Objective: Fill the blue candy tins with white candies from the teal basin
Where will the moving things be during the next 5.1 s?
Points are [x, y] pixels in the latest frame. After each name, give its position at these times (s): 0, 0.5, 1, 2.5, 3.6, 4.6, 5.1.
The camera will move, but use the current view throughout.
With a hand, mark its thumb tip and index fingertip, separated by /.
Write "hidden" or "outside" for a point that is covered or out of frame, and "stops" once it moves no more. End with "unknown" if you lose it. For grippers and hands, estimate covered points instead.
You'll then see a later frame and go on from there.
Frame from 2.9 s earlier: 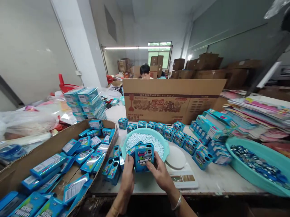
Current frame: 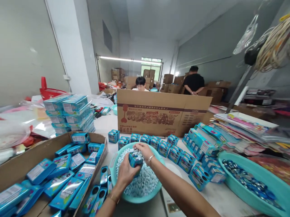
pair of blue candy tins: [135, 160] [129, 160] [134, 161] [136, 158] [127, 176] [136, 160] [135, 158]
left hand: [137, 163]/[131, 152] [129, 167]/[126, 158] [134, 167]/[130, 156] [137, 165]/[131, 155] [132, 186]/[122, 166] [138, 167]/[132, 153] [139, 167]/[134, 153]
right hand: [133, 143]/[133, 147] [137, 146]/[136, 148] [136, 147]/[137, 151] [137, 140]/[134, 148] [143, 160]/[143, 157] [141, 138]/[141, 143] [139, 140]/[134, 146]

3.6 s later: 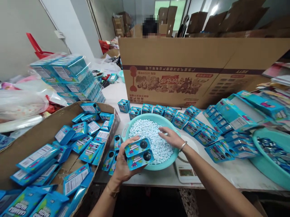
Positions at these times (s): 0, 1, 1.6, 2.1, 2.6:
pair of blue candy tins: [139, 154] [146, 137] [147, 141] [148, 142] [145, 148]
left hand: [145, 162]/[133, 143] [151, 141]/[144, 127] [153, 141]/[146, 127] [154, 142]/[145, 128] [147, 145]/[141, 130]
right hand: [157, 134]/[156, 131] [155, 113]/[154, 117] [152, 114]/[147, 120] [160, 114]/[150, 115] [149, 148]/[137, 129]

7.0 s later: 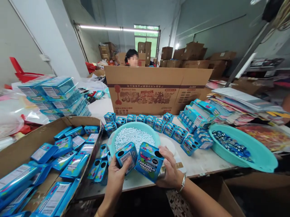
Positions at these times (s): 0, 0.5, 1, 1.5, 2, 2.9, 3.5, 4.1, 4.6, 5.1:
pair of blue candy tins: [140, 160] [141, 150] [125, 160] [99, 163] [129, 143] [131, 138] [130, 137] [130, 138] [126, 142] [134, 142]
left hand: [129, 157]/[125, 150] [132, 152]/[131, 144] unknown
right hand: [154, 172]/[161, 162] [147, 161]/[136, 152] [136, 175]/[130, 149] [127, 162]/[122, 158] [138, 137]/[137, 133] [133, 123]/[133, 124] [131, 123]/[132, 125] [133, 120]/[131, 127] [140, 127]/[141, 130] unknown

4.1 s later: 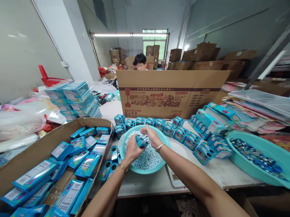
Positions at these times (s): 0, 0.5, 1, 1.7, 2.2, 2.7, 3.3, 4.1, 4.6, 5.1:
pair of blue candy tins: [140, 141] [136, 145] [144, 146] [140, 139] [142, 139] [143, 142] [133, 148] [137, 139] [141, 147] [142, 145]
left hand: [144, 148]/[139, 136] [137, 152]/[136, 141] [142, 152]/[142, 143] [145, 146]/[137, 135] [146, 147]/[140, 136] [146, 148]/[140, 137] [138, 157]/[131, 141] [140, 148]/[134, 133] [145, 157]/[140, 141] [145, 154]/[139, 139]
right hand: [144, 123]/[141, 131] [150, 131]/[151, 133] unknown

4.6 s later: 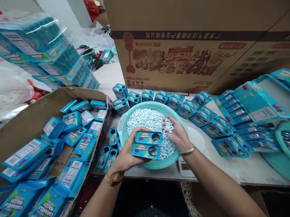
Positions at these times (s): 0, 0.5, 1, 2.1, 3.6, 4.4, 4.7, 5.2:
pair of blue candy tins: [147, 145] [149, 133] hidden [163, 131] [255, 168] stops
pair of blue candy tins: hidden hidden hidden hidden hidden [21, 203] outside [130, 167]
left hand: [153, 159]/[146, 131] [152, 145]/[145, 124] unknown
right hand: [167, 116]/[167, 116] [165, 107]/[162, 109] [165, 110]/[162, 112] [167, 149]/[165, 119] [176, 153]/[174, 144] [86, 169]/[83, 169] [48, 183]/[51, 165] [159, 176]/[159, 154]

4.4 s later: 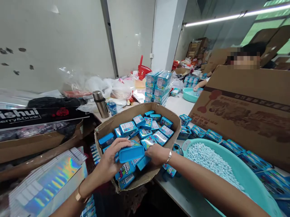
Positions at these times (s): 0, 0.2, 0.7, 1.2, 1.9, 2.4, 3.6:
pair of blue candy tins: [135, 151] [134, 154] [214, 185] outside [184, 165] [191, 155] [209, 159]
left hand: [131, 157]/[132, 147] [130, 165]/[127, 148] [196, 169]/[200, 170] [229, 201]/[225, 194] [195, 169]/[180, 155] [203, 167]/[187, 146] [208, 169]/[207, 150]
right hand: [153, 160]/[150, 159] [168, 151]/[163, 143] outside/[246, 197] outside [216, 189]/[211, 172] [198, 167]/[197, 165] [228, 148]/[228, 151]

